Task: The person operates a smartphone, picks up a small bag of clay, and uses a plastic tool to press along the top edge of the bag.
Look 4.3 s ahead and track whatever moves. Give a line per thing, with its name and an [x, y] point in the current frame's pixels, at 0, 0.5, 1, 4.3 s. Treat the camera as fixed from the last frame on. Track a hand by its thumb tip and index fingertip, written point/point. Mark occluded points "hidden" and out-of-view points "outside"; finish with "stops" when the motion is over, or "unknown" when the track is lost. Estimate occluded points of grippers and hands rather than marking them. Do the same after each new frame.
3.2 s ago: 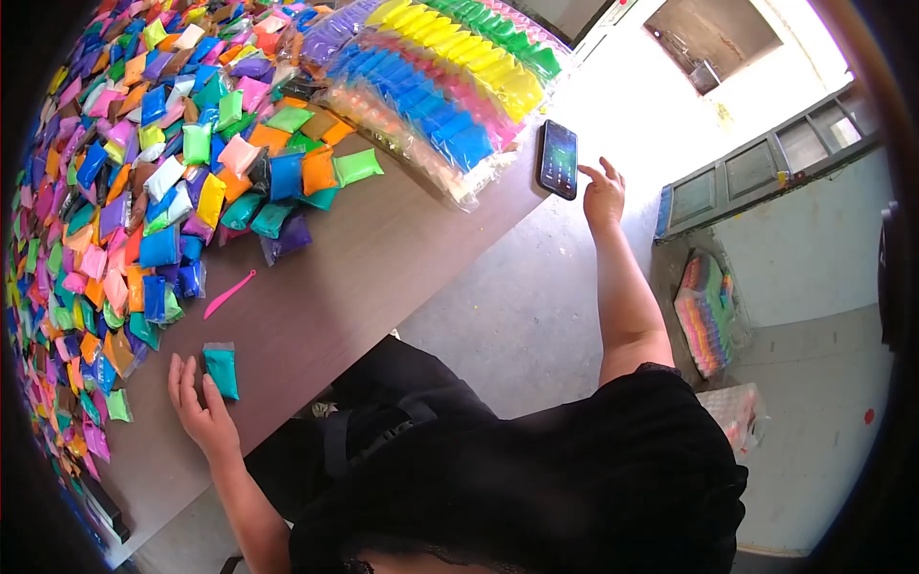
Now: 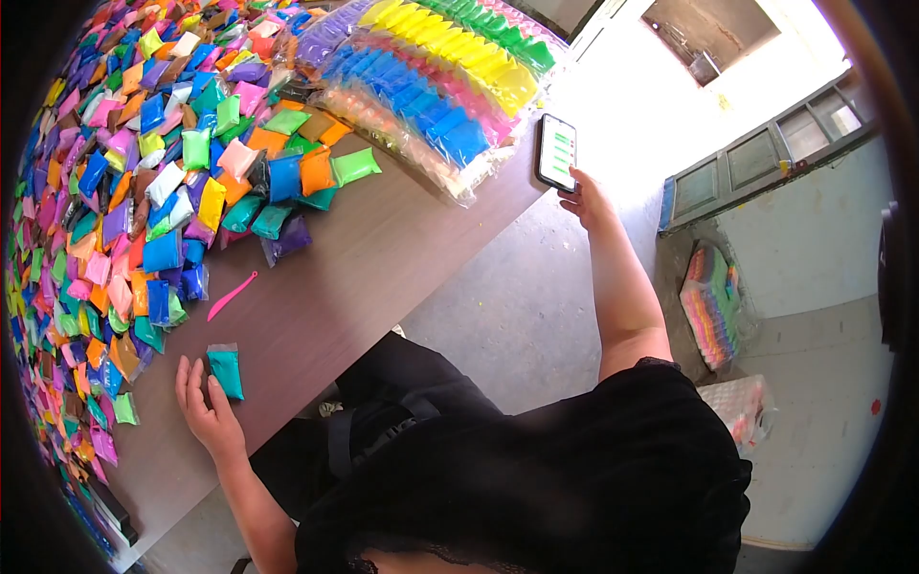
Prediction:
right hand: [570, 168]/[566, 173] [574, 163]/[568, 168] [570, 144]/[590, 147] [575, 159]/[573, 170]

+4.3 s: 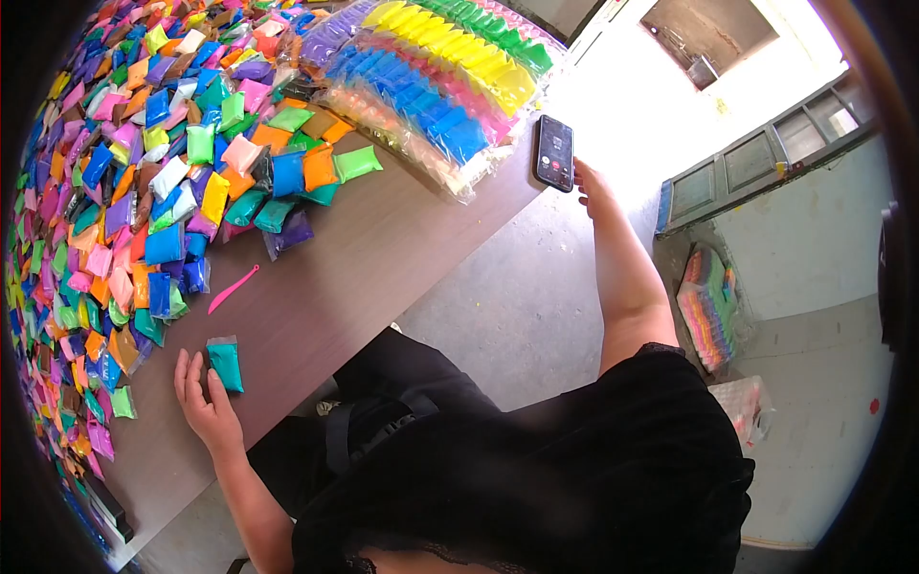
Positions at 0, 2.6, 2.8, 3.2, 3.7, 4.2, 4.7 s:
smartphone: [554, 154] [554, 152] [553, 152] [571, 146] [528, 150] [545, 162] [545, 162]
right hand: [573, 160]/[570, 171] [578, 167]/[566, 172] [573, 180]/[560, 183] [584, 165]/[594, 167] [528, 178]/[532, 176] [392, 288]/[388, 276] [231, 277]/[228, 272]

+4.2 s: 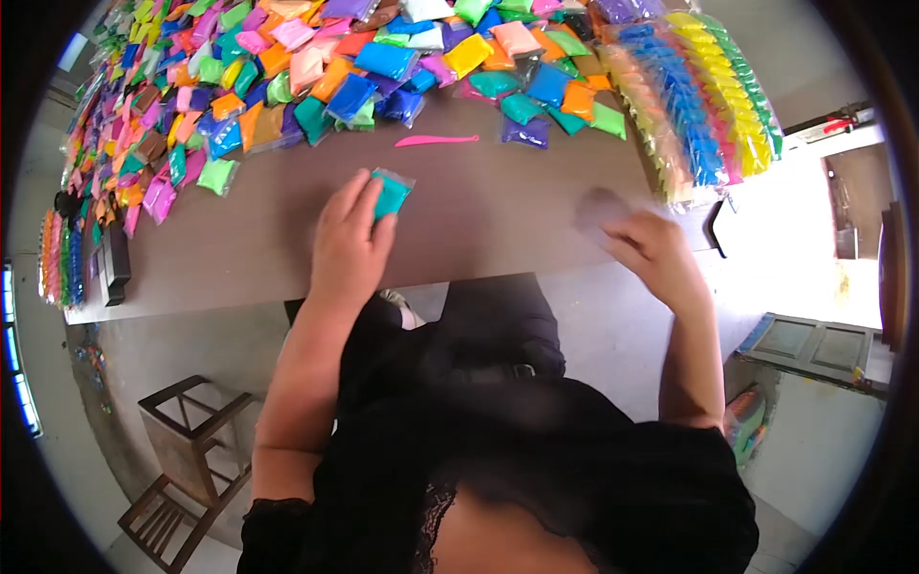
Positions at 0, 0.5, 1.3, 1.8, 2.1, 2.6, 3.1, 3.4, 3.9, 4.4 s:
small bag of teal clay: [386, 195] [365, 206] [381, 189] [382, 185] [376, 192] [387, 195] [386, 189] stops
pink plastic sculpting tool: [437, 139] [428, 143] [414, 151] [407, 121] [416, 114] [407, 171] [409, 142] [414, 122] [417, 128] [444, 140]
left hand: [380, 215]/[376, 185] [373, 230]/[369, 198] [396, 205]/[394, 185] [389, 197]/[382, 166] [392, 198]/[370, 169] [395, 212]/[396, 194] [395, 210]/[393, 180] [379, 176]/[363, 148] [402, 205]/[390, 171] [401, 207]/[391, 172]
right hand: [613, 241]/[611, 229] [444, 130]/[442, 124] [424, 157]/[431, 154] [419, 126]/[413, 124] [421, 119]/[419, 117] [413, 168]/[410, 160] [413, 142]/[415, 140] [420, 124]/[421, 117] [429, 135]/[427, 129] [745, 234]/[767, 233]

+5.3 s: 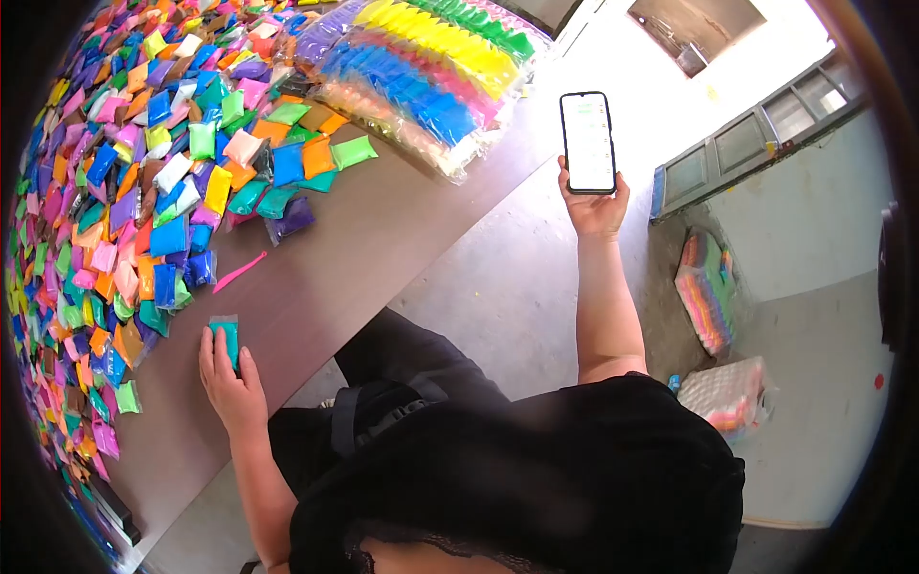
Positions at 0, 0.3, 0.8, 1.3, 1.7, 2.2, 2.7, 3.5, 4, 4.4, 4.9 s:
smartphone: [587, 142] [586, 138] [581, 142] [576, 144] [573, 145] [566, 145] [540, 132] [522, 143] stops
pink plastic sculpting tool: [240, 271] [240, 271] [240, 271] [240, 271] [240, 271] [240, 271] [240, 271] [240, 271] [206, 281] [212, 296] [221, 316]
right hand: [619, 171]/[595, 147] [619, 169]/[595, 142] [614, 170]/[590, 143] [610, 170]/[584, 146] [606, 170]/[582, 146] [600, 165]/[575, 146] [535, 145]/[553, 133] [261, 279]/[257, 272] [223, 264]/[217, 260] [218, 288]/[216, 282] [222, 306]/[222, 303]

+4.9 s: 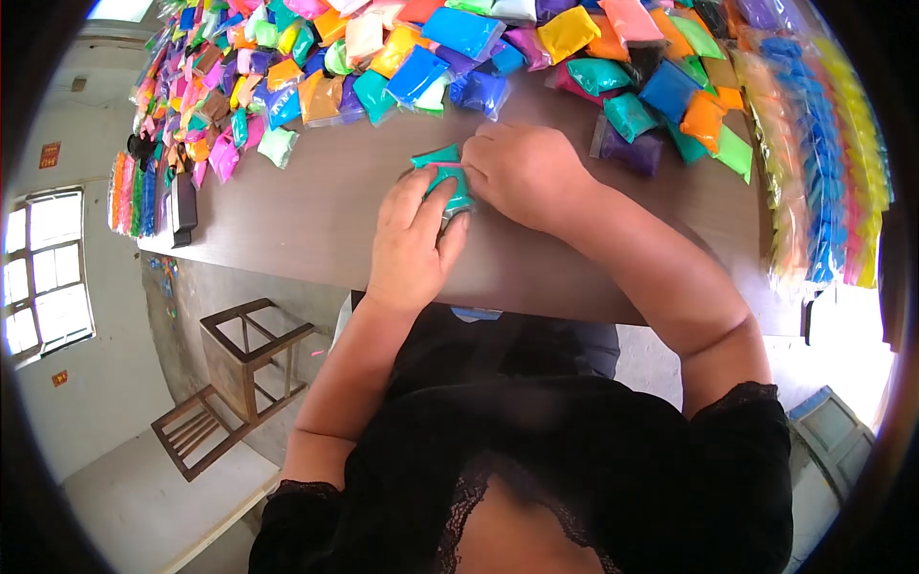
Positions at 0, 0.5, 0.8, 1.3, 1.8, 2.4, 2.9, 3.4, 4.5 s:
small bag of teal clay: [444, 179] [437, 170] [437, 173] [438, 171] [439, 160] [460, 173] [462, 181] [449, 158] [448, 179]
pink plastic sculpting tool: [464, 166] [484, 120] [481, 137] [464, 156] [492, 107] [488, 109] [491, 105] [493, 105] [466, 162]
left hand: [462, 219]/[453, 185] [445, 212]/[447, 179] [458, 213]/[457, 180] [459, 212]/[458, 182] [444, 187]/[434, 141] [495, 206]/[454, 136] [475, 205]/[480, 155] [485, 212]/[462, 149] [457, 227]/[460, 200]
right hand: [476, 163]/[479, 158] [489, 124]/[482, 109] [488, 143]/[484, 130] [485, 149]/[479, 144] [499, 109]/[495, 101] [496, 110]/[494, 97] [496, 111]/[496, 97] [499, 110]/[498, 97] [474, 156]/[469, 153]

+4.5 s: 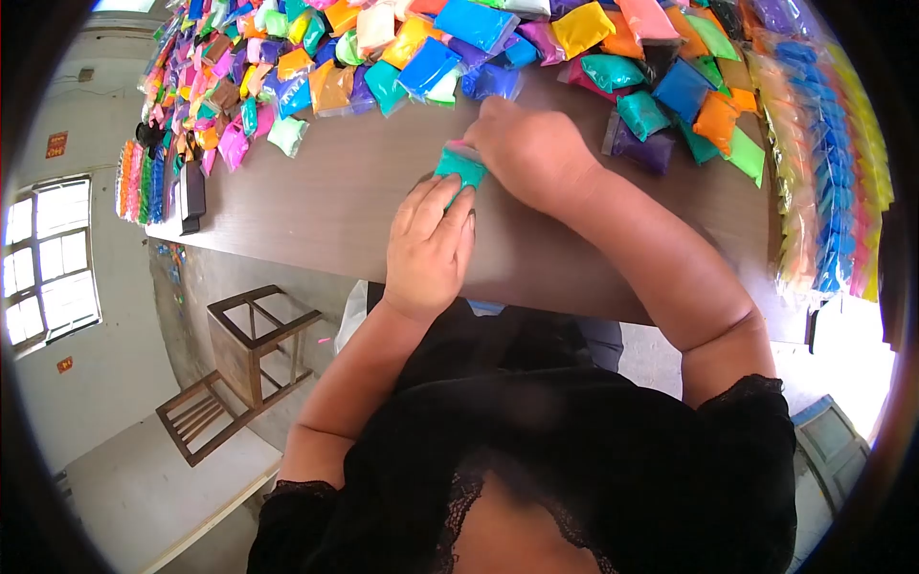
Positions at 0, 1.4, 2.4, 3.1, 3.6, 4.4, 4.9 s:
small bag of teal clay: [458, 172] [444, 161] [474, 193] [480, 185] [477, 194] [467, 203] [450, 193]
pink plastic sculpting tool: [477, 155] [491, 120] [492, 109] [494, 109] [495, 106] [494, 108] [500, 103]
left hand: [466, 220]/[471, 193] [452, 188]/[432, 142] [501, 225]/[473, 148] [510, 235]/[486, 166] [480, 206]/[428, 142] [491, 239]/[459, 163] [462, 204]/[442, 152]
right hand: [485, 149]/[480, 146] [501, 123]/[495, 111] [500, 114]/[495, 101] stops

